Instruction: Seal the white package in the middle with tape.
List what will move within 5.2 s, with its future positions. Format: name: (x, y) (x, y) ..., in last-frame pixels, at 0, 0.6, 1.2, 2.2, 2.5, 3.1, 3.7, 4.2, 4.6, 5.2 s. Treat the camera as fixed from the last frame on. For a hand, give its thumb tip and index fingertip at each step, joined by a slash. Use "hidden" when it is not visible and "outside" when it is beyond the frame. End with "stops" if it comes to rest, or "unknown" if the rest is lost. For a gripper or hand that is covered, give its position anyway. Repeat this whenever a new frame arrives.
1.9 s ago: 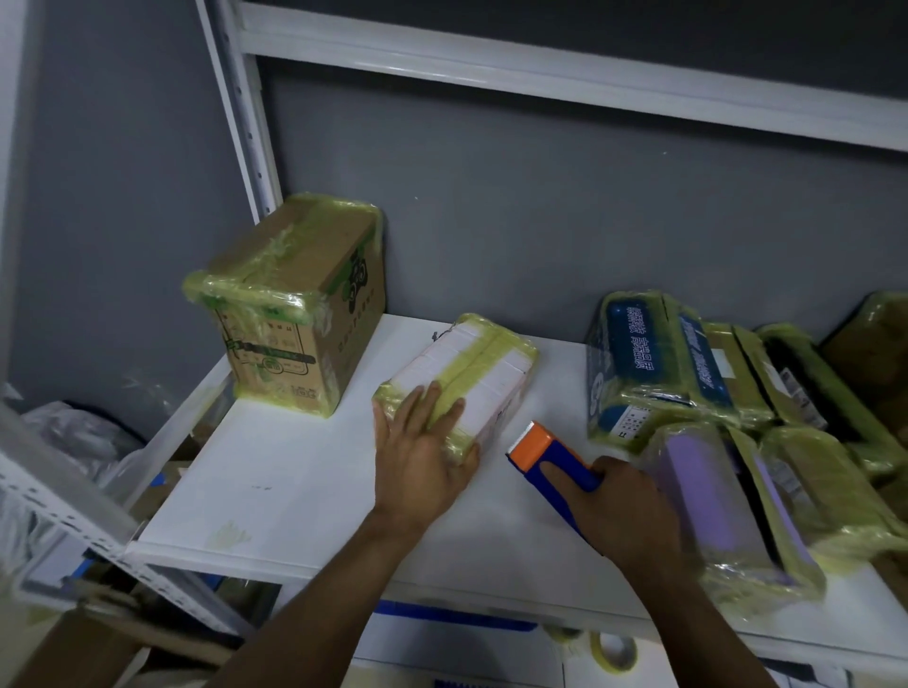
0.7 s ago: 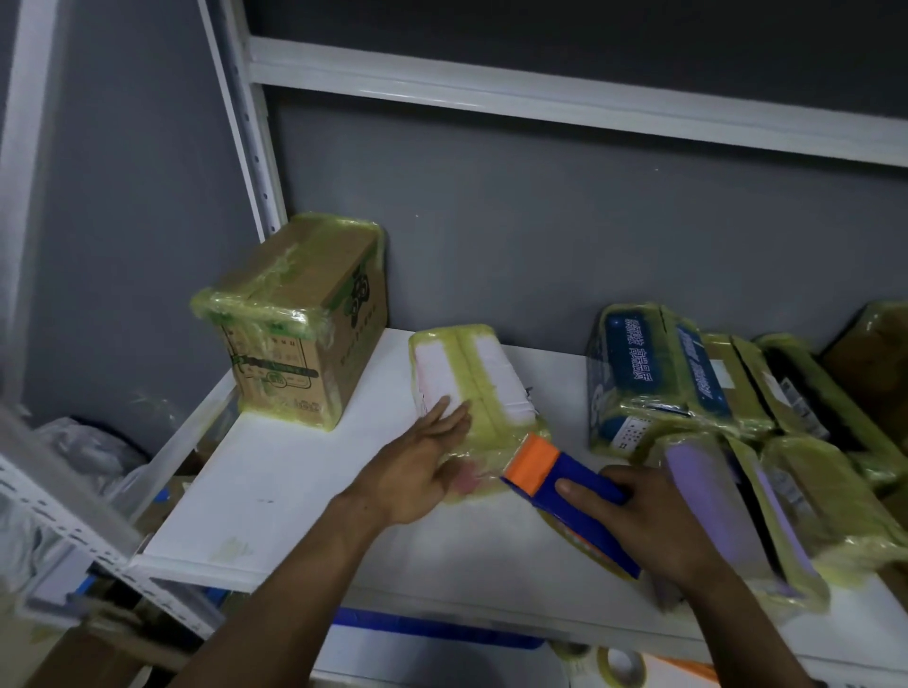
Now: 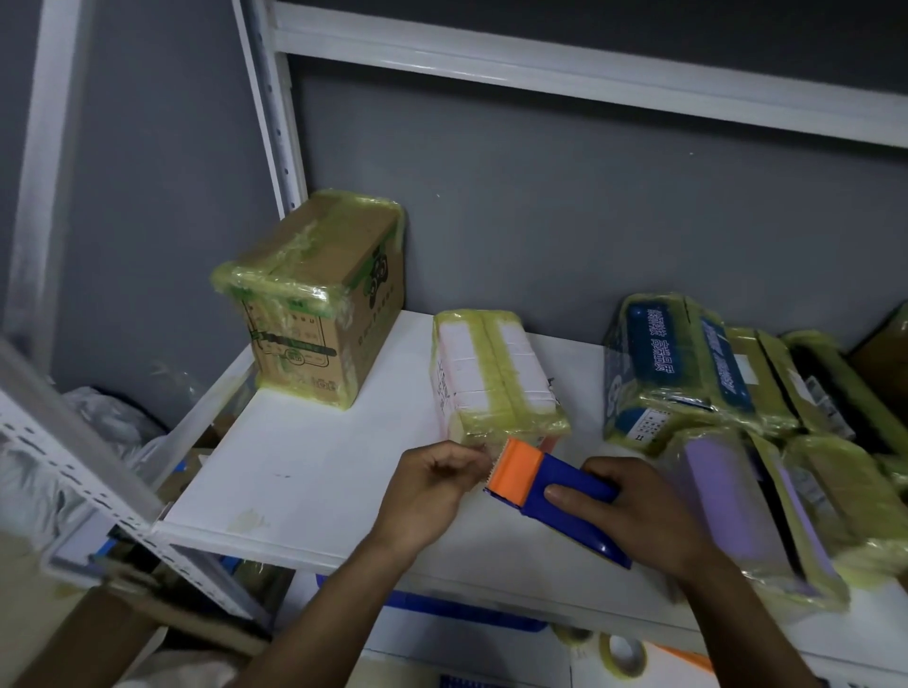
blue and orange tape dispenser: (556, 496) (555, 479) (532, 439) (534, 437) (540, 437) (571, 436) (580, 426) (579, 432) (585, 438) (585, 441)
left hand: (483, 465)/(495, 464) (425, 435)/(429, 432) (431, 428)/(431, 428) (458, 446)/(457, 407) (464, 439)/(462, 404) (472, 441)/(476, 402) (496, 450)/(493, 412) (499, 438)/(503, 415) (461, 425)/(475, 405) (493, 438)/(496, 411)
right hand: (550, 491)/(576, 505) (544, 472)/(588, 488) (491, 445)/(555, 406) (499, 444)/(560, 413) (504, 440)/(562, 417) (539, 439)/(592, 421) (546, 434)/(598, 402) (548, 437)/(599, 420) stops

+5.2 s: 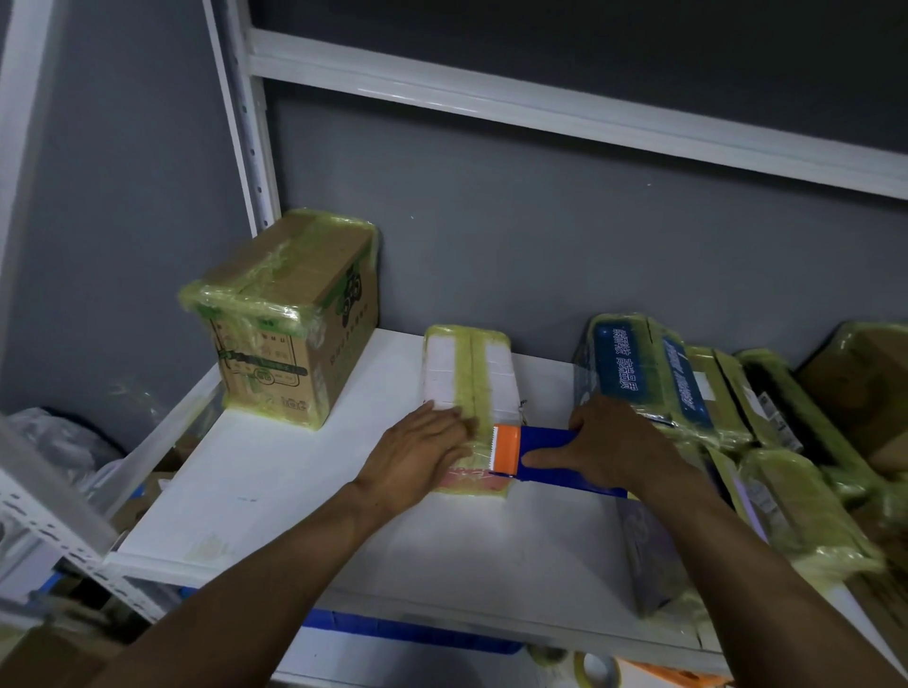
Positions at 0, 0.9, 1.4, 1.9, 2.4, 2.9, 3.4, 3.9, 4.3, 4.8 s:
white and pink taped box: (471, 403) (469, 403) (467, 401) (451, 401) (453, 404) (453, 406) (452, 406) (448, 403) (446, 398) (442, 405)
blue and orange tape dispenser: (553, 458) (558, 465) (560, 469) (568, 475) (566, 484) (582, 499) (539, 491) (521, 486) (529, 476) (546, 491)
left hand: (465, 457)/(468, 430) (459, 461)/(467, 432) (478, 473)/(483, 447) (437, 442)/(452, 436) (458, 459)/(468, 443) (450, 455)/(458, 448) (454, 463)/(458, 443) (458, 466)/(458, 449) (477, 488)/(461, 444) (465, 482)/(443, 414)
right hand: (520, 455)/(569, 439) (530, 460)/(577, 454) (533, 461)/(579, 461) (538, 468)/(581, 470) (536, 476)/(581, 480) (552, 488)/(606, 502) (508, 478)/(558, 489) (492, 471)/(546, 475) (514, 459)/(561, 478) (542, 466)/(569, 511)

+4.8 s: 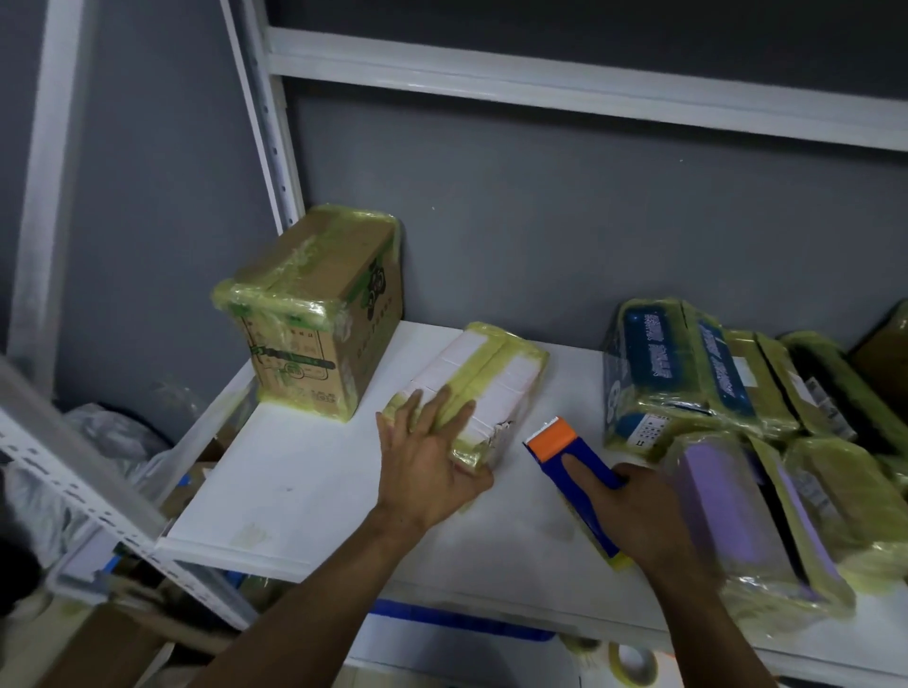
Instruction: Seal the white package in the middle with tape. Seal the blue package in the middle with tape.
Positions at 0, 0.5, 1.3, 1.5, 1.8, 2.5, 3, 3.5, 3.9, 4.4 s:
white and pink taped box: (468, 396) (346, 472) (272, 448) (273, 459) (227, 472) (243, 449) stops
blue and orange tape dispenser: (576, 482) (479, 496) (446, 483) (444, 489) (432, 492) (549, 452) (806, 388) (791, 424) (769, 417) (730, 366)
blue printed box: (677, 372) (677, 372) (677, 372) (677, 372) (677, 372) (677, 372) (677, 372) (665, 365) (619, 367) (582, 372)
left hand: (493, 473)/(469, 406) (355, 580)/(329, 499) (289, 539)/(264, 479) (270, 558)/(256, 499) (261, 557)/(237, 500) (453, 431)/(450, 395) (676, 396)/(668, 349) (629, 377)/(627, 369) (540, 352)/(559, 333) (517, 360)/(531, 342)
right hand: (572, 457)/(600, 503) (472, 476)/(512, 518) (441, 469)/(465, 495) (437, 474)/(462, 499) (424, 479)/(444, 497) (554, 427)/(555, 461) (828, 351)/(808, 424) (810, 382)/(796, 451) (780, 380)/(778, 448) (734, 332)/(740, 396)

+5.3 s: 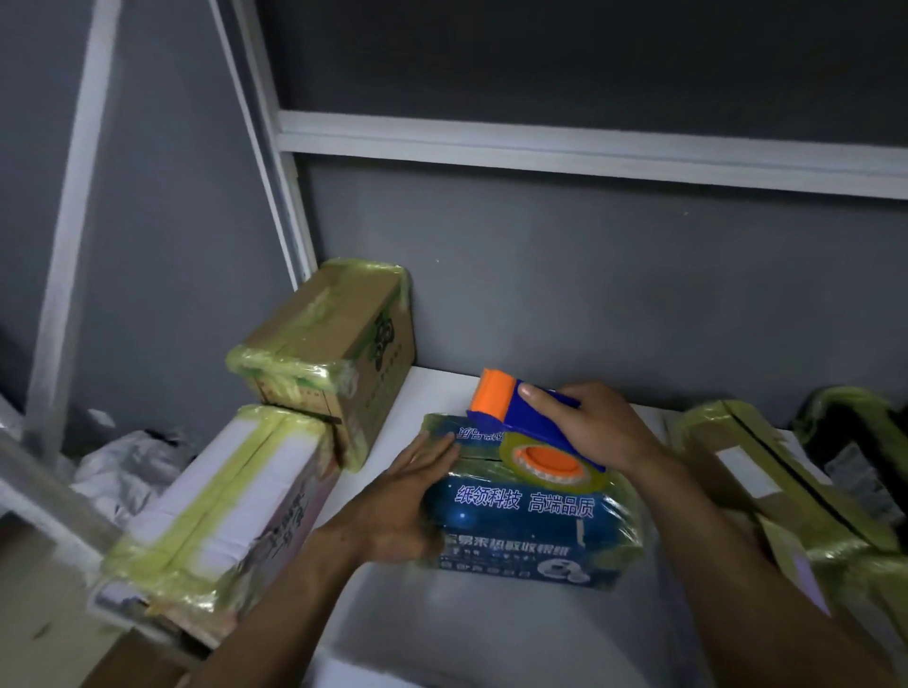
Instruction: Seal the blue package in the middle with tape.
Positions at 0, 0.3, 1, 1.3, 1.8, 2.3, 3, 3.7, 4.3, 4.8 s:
blue and orange tape dispenser: (539, 426) (540, 429) (534, 440) (527, 438) (538, 443) (530, 442) (524, 440) (503, 452) (494, 460) (489, 457)
blue printed box: (528, 508) (551, 515) (536, 517) stops
left hand: (449, 540)/(457, 436) (482, 551)/(473, 447) (442, 451)/(456, 458) (444, 418)/(462, 427) (464, 433)/(477, 431) (454, 419)/(458, 423) (386, 441)/(388, 440) (384, 470)/(374, 470) (426, 498)/(422, 492) (438, 483)/(454, 473)
right hand: (527, 386)/(556, 431) (520, 385)/(548, 425) (503, 398)/(550, 439) (504, 405)/(550, 443) (522, 409)/(552, 446) (513, 412)/(542, 441) (483, 415)/(538, 435) (452, 438)/(519, 428) (451, 434)/(520, 435) (459, 405)/(501, 433)

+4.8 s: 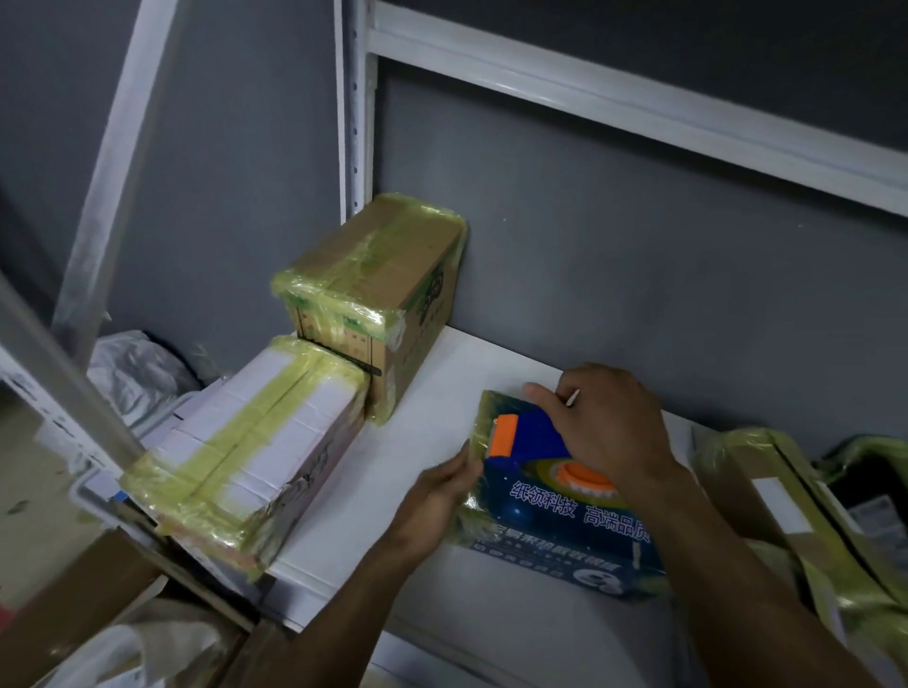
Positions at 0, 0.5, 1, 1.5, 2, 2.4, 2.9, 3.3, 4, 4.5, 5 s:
blue and orange tape dispenser: (550, 447) (570, 448) (581, 447) (604, 456) (565, 444) (575, 442) (598, 450) (584, 436) (600, 439) stops
blue printed box: (565, 508) (580, 513) (576, 514) (576, 513) (537, 503) (534, 499) (539, 501) (527, 481) (529, 479) (520, 466) (516, 459)
left hand: (487, 461)/(500, 452) (499, 487)/(502, 427) (514, 519)/(494, 431) (511, 517)/(497, 429) (502, 491)/(478, 405) (494, 461)/(478, 410) (494, 450)/(489, 410) (470, 406)/(486, 364) (485, 416)/(502, 392) (484, 400)/(499, 376) (506, 424)/(519, 394)
right hand: (528, 386)/(568, 424) (576, 438)/(560, 398) (588, 446)/(575, 400) (599, 453)/(592, 412) (552, 434)/(555, 405) (567, 431)/(562, 397) (582, 445)/(583, 414) (583, 397)/(575, 397) (596, 425)/(598, 400) (592, 432)/(593, 409) (600, 424)/(596, 399)

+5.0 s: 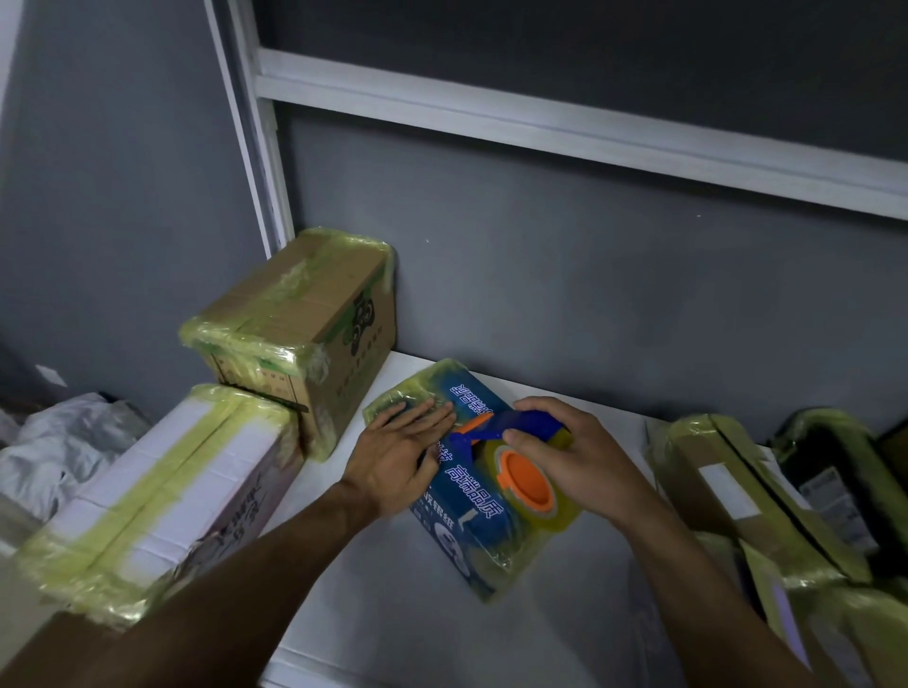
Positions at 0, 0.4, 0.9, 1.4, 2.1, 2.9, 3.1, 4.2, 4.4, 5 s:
blue and orange tape dispenser: (516, 454) (532, 456) (544, 471) (532, 463) (553, 477) (558, 497) (561, 501) (572, 523) (564, 527) (561, 537)
blue printed box: (461, 479) (463, 478) (463, 475) (461, 462) (464, 459) (474, 444) (473, 445) (481, 420) stops
left hand: (436, 446)/(452, 413) (435, 442)/(454, 410) (435, 437)/(455, 403) (450, 437)/(476, 408) (456, 447)/(479, 425) (509, 529)/(499, 430) (508, 531)/(500, 430) (497, 500)/(519, 431) (496, 491)/(516, 432) (500, 486)/(517, 428)
right hand: (510, 436)/(513, 410) (520, 438)/(528, 409) (537, 450)/(545, 421) (531, 430)/(540, 406) (555, 453)/(559, 422) (557, 486)/(571, 450) (564, 490)/(576, 455) (571, 504)/(598, 488) (562, 498)/(572, 533) (555, 505)/(566, 560)

